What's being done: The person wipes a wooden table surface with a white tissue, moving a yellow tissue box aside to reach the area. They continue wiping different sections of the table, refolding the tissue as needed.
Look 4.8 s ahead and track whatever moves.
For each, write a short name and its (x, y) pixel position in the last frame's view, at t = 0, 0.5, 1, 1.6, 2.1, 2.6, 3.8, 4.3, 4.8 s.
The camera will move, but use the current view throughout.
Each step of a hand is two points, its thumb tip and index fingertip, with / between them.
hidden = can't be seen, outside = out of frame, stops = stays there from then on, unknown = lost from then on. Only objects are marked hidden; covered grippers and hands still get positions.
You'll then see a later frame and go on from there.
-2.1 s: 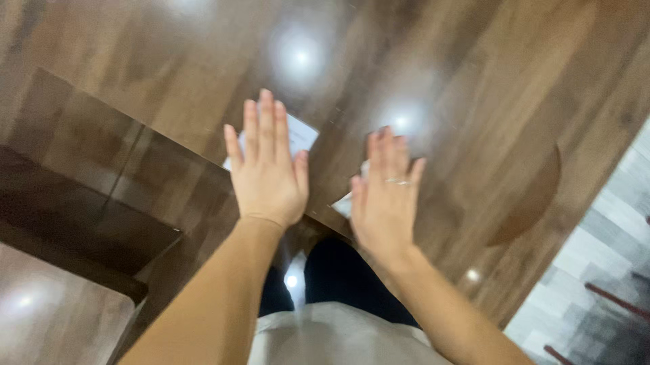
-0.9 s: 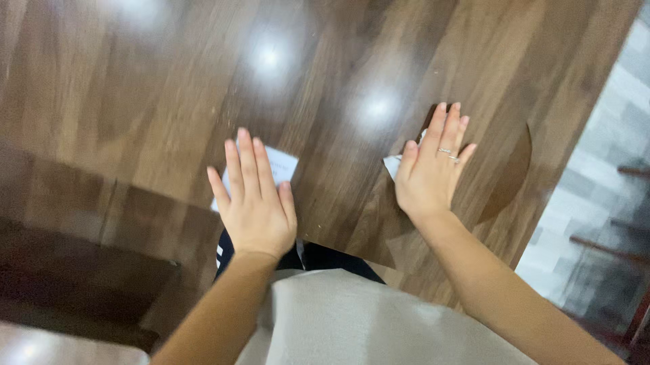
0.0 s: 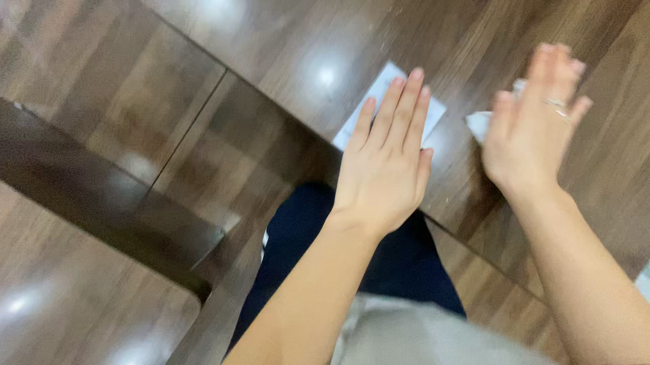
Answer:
crumpled white tissue: (513, 109) (287, 95) (496, 41) (424, 168) (586, 182) outside (473, 33) outside outside
left hand: (430, 152)/(420, 90) (423, 143)/(415, 77) (421, 140)/(417, 77) (407, 126)/(409, 71) (407, 137)/(408, 81) (415, 158)/(414, 108) (415, 194)/(440, 141) (423, 191)/(439, 151) (425, 181)/(455, 121)
right hand: (504, 95)/(551, 44) (245, 93)/(221, 3) (483, 11)/outside (412, 168)/(427, 115) (588, 171)/(642, 143) outside (466, 17)/outside (221, 10)/outside outside

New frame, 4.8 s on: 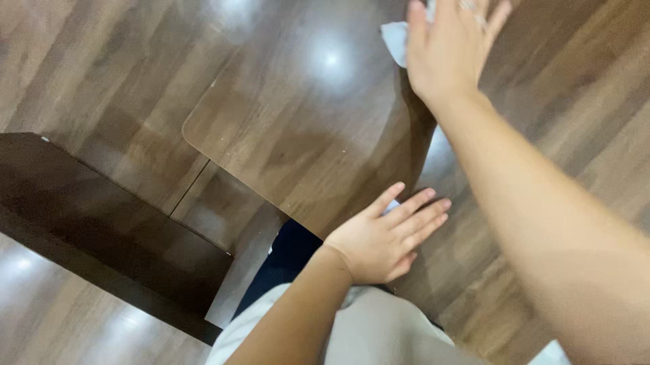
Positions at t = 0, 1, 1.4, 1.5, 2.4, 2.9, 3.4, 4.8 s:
crumpled white tissue: (418, 30) (242, 137) (394, 129) (438, 166) (452, 311) (452, 274) (438, 268) (454, 239)
left hand: (410, 257)/(440, 214) (419, 253)/(440, 218) (401, 263)/(419, 229) (397, 265)/(421, 227) (375, 260)/(405, 223) (365, 257)/(395, 220) (362, 257)/(389, 217) (349, 294)/(396, 272)
right hand: (424, 10)/outside (238, 159)/(208, 103) (377, 130)/(392, 76) (424, 160)/(452, 116) (443, 292)/(486, 277) (449, 263)/(487, 239) (418, 266)/(441, 232) (451, 224)/(503, 216)

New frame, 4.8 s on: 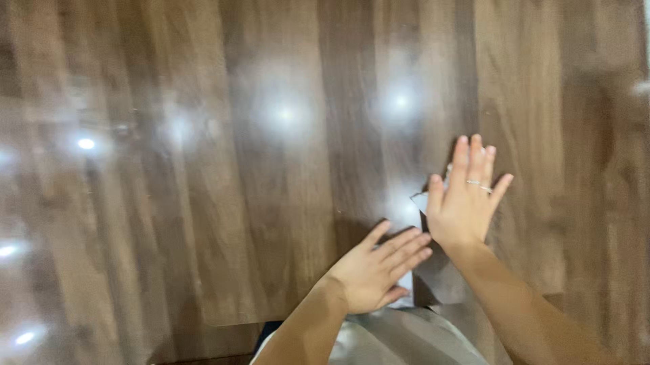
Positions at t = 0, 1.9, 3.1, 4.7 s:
crumpled white tissue: (447, 187) (369, 193) (327, 188) hidden
left hand: (407, 294)/(426, 248) outside/(416, 316) (322, 356)/(368, 330) (200, 267)/(239, 288)
right hand: (435, 178)/(466, 140) (358, 167)/(396, 151) (300, 173)/(357, 160) unknown

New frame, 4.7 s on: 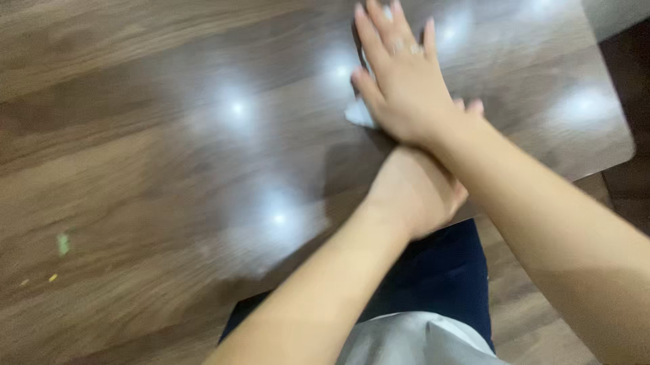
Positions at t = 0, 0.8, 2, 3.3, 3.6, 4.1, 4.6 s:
crumpled white tissue: hidden (163, 172) outside outside outside outside (96, 218)
left hand: (461, 174)/(476, 119) (432, 201)/(420, 166) (136, 179)/(125, 155) (103, 271)/(95, 233) (129, 267)/(126, 216) (115, 253)/(86, 206) (186, 260)/(175, 258)

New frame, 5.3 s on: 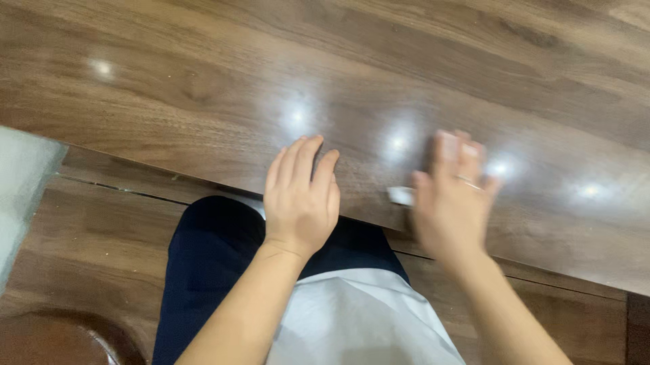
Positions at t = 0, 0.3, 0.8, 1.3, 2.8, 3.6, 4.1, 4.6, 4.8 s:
crumpled white tissue: (429, 177) (371, 149) (627, 268) (440, 192) (404, 165) (201, 89) (155, 44) (171, 84) (169, 98)
left hand: (334, 178)/(334, 152) (328, 181)/(328, 148) (326, 189)/(325, 158) (321, 188)/(321, 161) (376, 180)/(372, 144) (249, 78)/(205, 40) (202, 55)/(153, 21) (217, 96)/(174, 64) (217, 109)/(174, 76)
right hand: (421, 177)/(447, 137) (367, 163)/(366, 116) (633, 248)/outside (438, 196)/(451, 155) (470, 153)/(489, 117) (412, 150)/(419, 132) outside unknown

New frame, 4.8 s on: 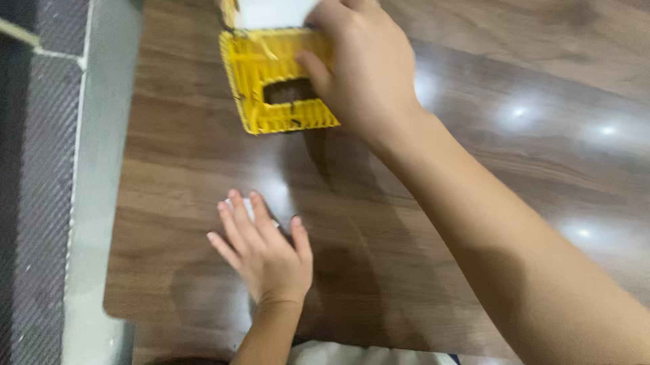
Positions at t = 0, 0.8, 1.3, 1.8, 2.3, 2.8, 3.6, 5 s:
crumpled white tissue: (254, 225) (383, 203) (464, 191) (465, 180) (503, 226) (485, 214) (488, 208) (609, 248)
yellow woven tissue box: (282, 49) outside outside outside stops
left hand: (294, 220)/(249, 194) (407, 205)/(376, 169) (492, 218)/(476, 166) (478, 204)/(477, 156) (510, 204)/(482, 186) (476, 194)/(458, 187) (459, 185)/(456, 181) (610, 236)/(599, 224)
right hand: (304, 57)/(312, 28) (613, 256)/(634, 246) outside outside (540, 230)/(542, 206) (549, 195)/(536, 193) (528, 219)/(525, 215) outside

